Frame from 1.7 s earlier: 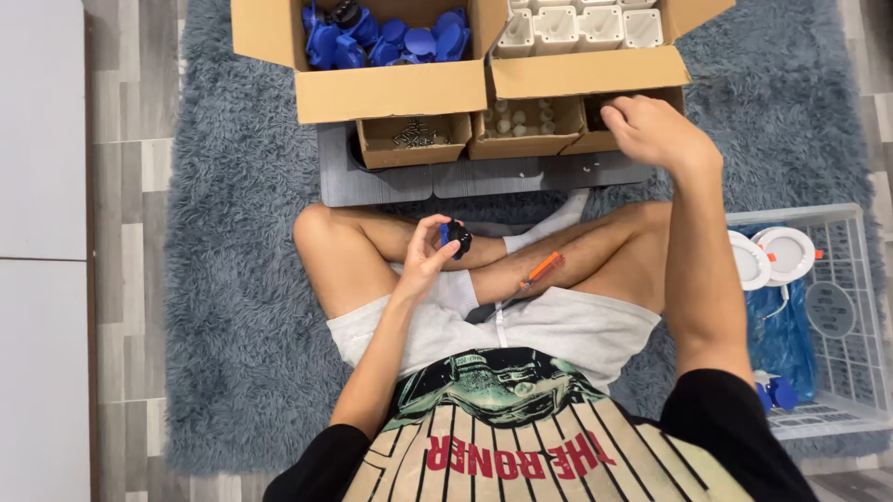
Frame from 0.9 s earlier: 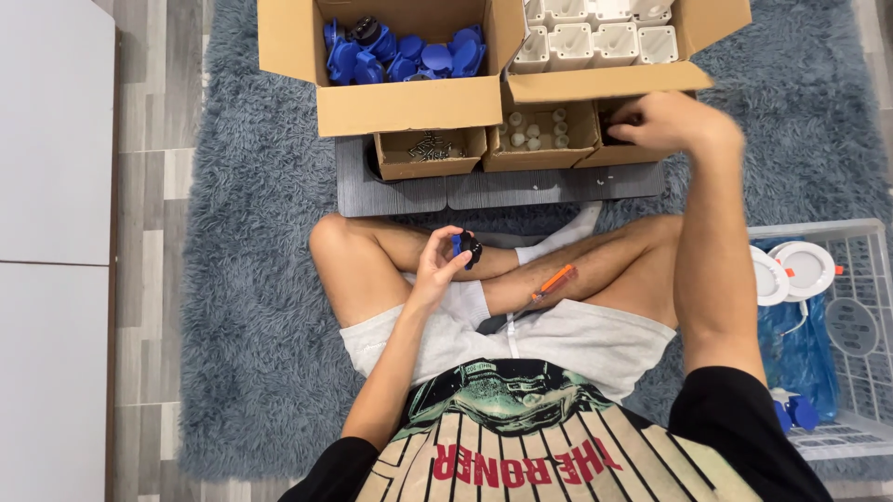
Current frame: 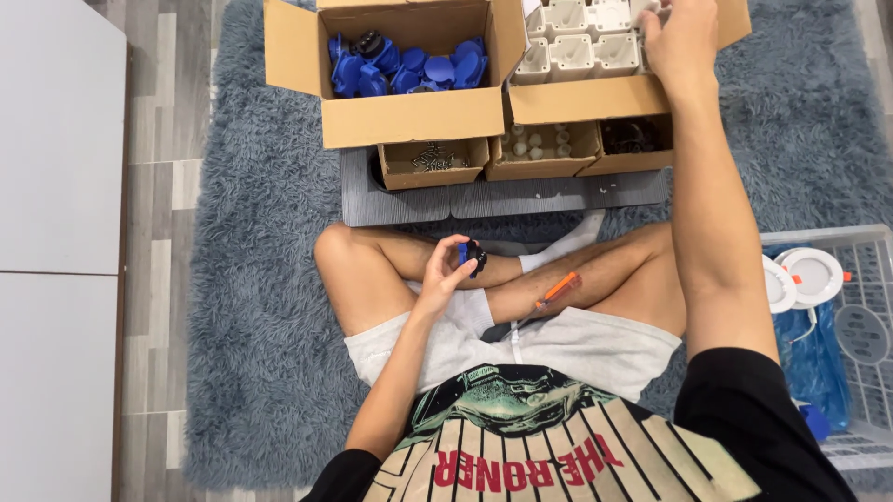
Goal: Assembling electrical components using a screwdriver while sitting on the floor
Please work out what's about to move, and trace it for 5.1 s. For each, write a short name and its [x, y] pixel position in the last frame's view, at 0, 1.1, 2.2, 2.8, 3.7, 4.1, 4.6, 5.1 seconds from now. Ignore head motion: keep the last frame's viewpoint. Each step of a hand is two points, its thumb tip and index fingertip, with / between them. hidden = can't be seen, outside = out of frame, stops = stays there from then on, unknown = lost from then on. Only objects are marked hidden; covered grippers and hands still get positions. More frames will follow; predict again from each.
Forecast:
blue socket cover with black insert: [472, 257] [499, 277] [487, 285] [477, 290] [457, 282] [455, 280] [453, 268] [456, 208]
white plastic socket housing: [646, 13] [517, 273] [502, 281] [476, 273] [476, 272] [473, 270] [471, 257] [471, 209]
small white cable gland: hidden hidden hidden hidden hidden hidden [527, 125] [533, 159]
left hand: [474, 266]/[467, 241] [512, 297]/[507, 263] [506, 295]/[491, 270] [502, 297]/[486, 257] [468, 270]/[468, 251] [469, 276]/[462, 251] [491, 288]/[464, 238] [489, 233]/[465, 191]
right hand: [651, 14]/[663, 3] [503, 293]/[525, 266] [485, 298]/[499, 263] [483, 311]/[490, 272] [522, 158]/[522, 157] [504, 138]/[514, 140] [519, 133]/[512, 117] [536, 167]/[539, 158]

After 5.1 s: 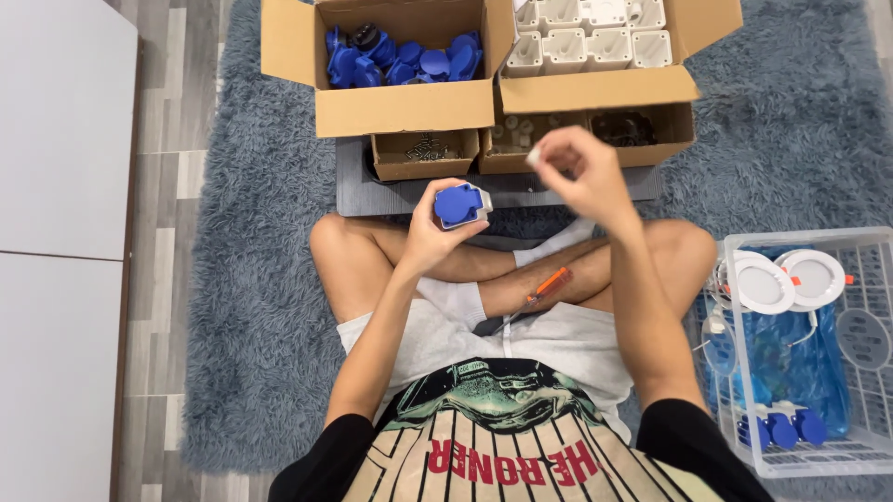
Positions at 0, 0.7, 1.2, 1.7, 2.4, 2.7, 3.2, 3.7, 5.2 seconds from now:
blue socket cover with black insert: [456, 205] [466, 209] [481, 223] [507, 242] [476, 204] [483, 196] [484, 191] stops
white plastic socket housing: [472, 206] [481, 215] [494, 224] [502, 223] [480, 213] [484, 206] stops
small white cable gland: [534, 158] [501, 214] [510, 220] [505, 212] [499, 200] hidden hidden hidden hidden
orange-handled screwdriver: [544, 289] [544, 289] [544, 289] [544, 289] [544, 289] [533, 303] [534, 298] [561, 238] [512, 123]
left hand: [489, 230]/[465, 188] [494, 238]/[476, 187] [508, 246]/[491, 201] [509, 244]/[518, 215] [498, 227]/[476, 181] [503, 217]/[482, 172] [501, 211]/[484, 174] [499, 211]/[486, 176] [446, 155]/[434, 129]
right hand: [537, 165]/[540, 156] [507, 218]/[503, 207] [508, 225]/[510, 213] [524, 204]/[514, 239] [524, 282]/[528, 271] [541, 313]/[537, 292] [545, 307]/[543, 289] [601, 232]/[618, 214] [535, 118]/[554, 98]

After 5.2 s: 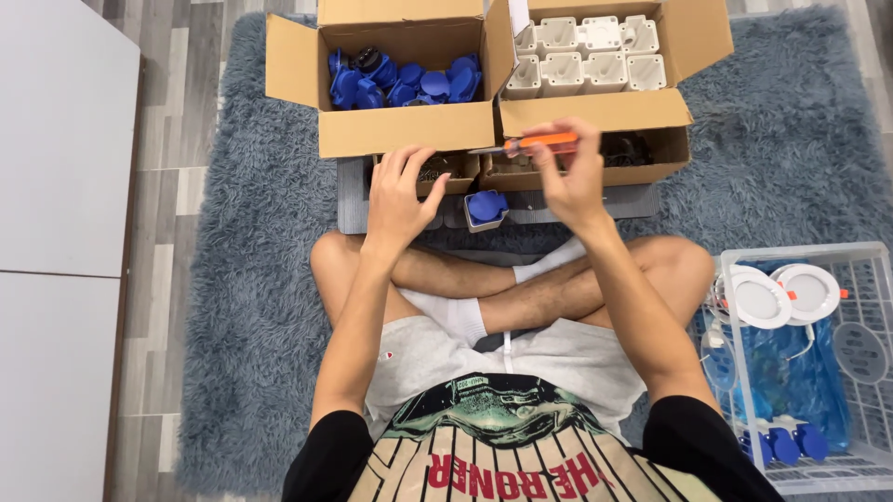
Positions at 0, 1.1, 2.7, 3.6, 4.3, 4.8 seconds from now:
orange-handled screwdriver: [523, 145] [549, 145] [583, 167] [531, 159] [499, 146] [492, 146]
small metal screw: hidden [442, 155] [478, 204] [497, 201] [494, 200] hidden
left hand: [446, 175]/[435, 151] [443, 167]/[436, 156] [485, 212]/[482, 197] [502, 238]/[485, 209] stops
right hand: [534, 140]/[552, 122] [590, 126]/[608, 108] [611, 153]/[667, 96] [563, 137]/[565, 130] [527, 148]/[511, 88] [520, 143]/[500, 90]

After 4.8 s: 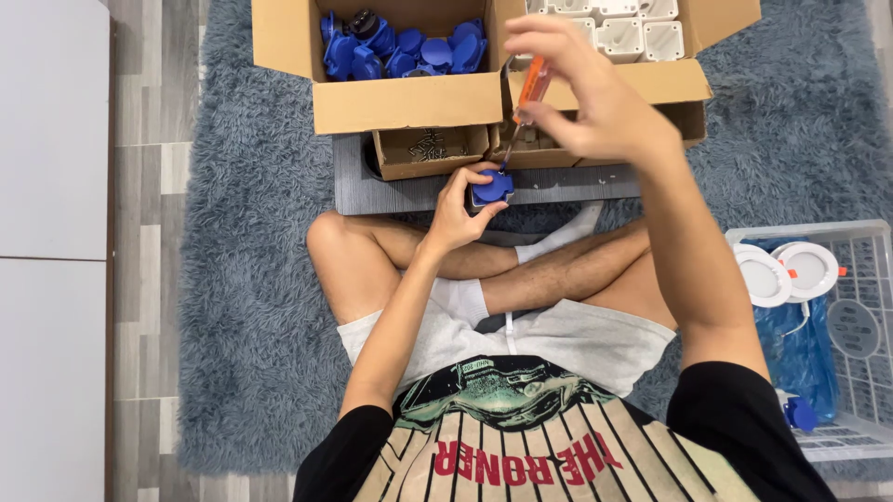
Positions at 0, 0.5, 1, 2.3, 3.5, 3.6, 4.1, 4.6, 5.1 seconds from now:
orange-handled screwdriver: [525, 106] [520, 104] [518, 102] [522, 111] [523, 118] [519, 112] [521, 124] [522, 120] [560, 116]
right hand: [533, 106]/[515, 45] [493, 100]/[508, 37] [497, 101]/[501, 46] [504, 109]/[506, 54] [531, 125]/[500, 63] [513, 124]/[497, 64] [536, 129]/[499, 73] [509, 129]/[530, 77] [571, 107]/[606, 54]

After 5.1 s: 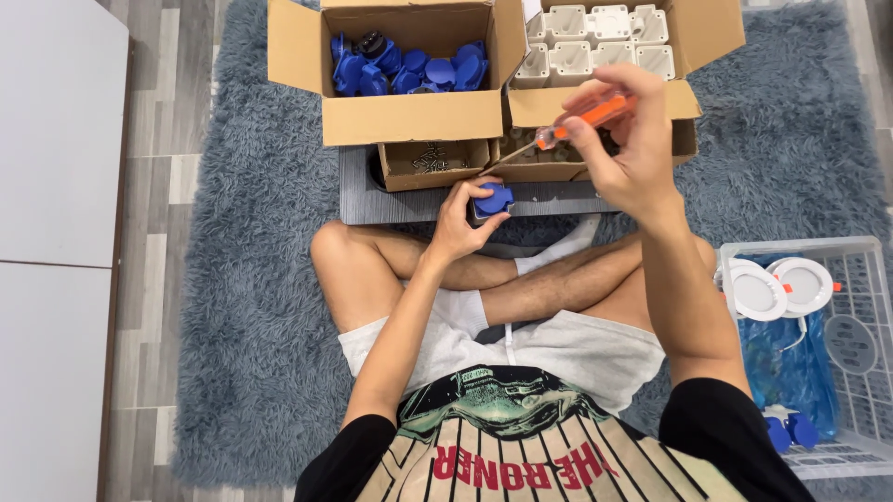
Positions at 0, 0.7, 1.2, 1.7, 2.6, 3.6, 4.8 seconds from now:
orange-handled screwdriver: [558, 132] [507, 147] [552, 128] [556, 127] [566, 132] [571, 138] [546, 145]
small metal screw: hidden hidden hidden hidden [450, 157] [453, 168] [503, 195]
left hand: [505, 218]/[486, 198] [508, 213]/[490, 193] [465, 171]/[441, 148] [445, 157]/[451, 146] [448, 163]/[447, 153] [460, 169]/[453, 163] [499, 224]/[489, 194]
right hand: [569, 124]/[600, 75] [504, 145]/[521, 120] [579, 118]/[606, 94] [595, 113]/[619, 93] [598, 124]/[630, 99] [605, 138]/[638, 110] [554, 135]/[561, 83]

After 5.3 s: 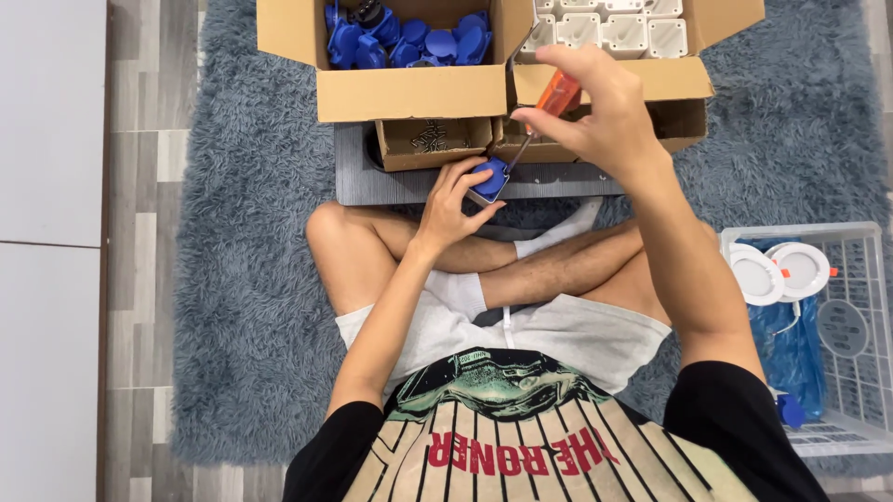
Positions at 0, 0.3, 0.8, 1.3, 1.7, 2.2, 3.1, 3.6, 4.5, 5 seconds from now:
orange-handled screwdriver: [544, 114] [535, 117] [528, 117] [524, 116] [524, 119] [526, 117] [526, 116] [524, 112] [525, 120] [524, 120]
right hand: [517, 115]/[538, 52] [548, 130]/[524, 61] [514, 123]/[512, 64] [503, 111]/[513, 60] [537, 131]/[509, 69] [519, 125]/[507, 57] [539, 128]/[503, 62] [516, 121]/[498, 57] [527, 122]/[499, 64] [528, 121]/[495, 64]

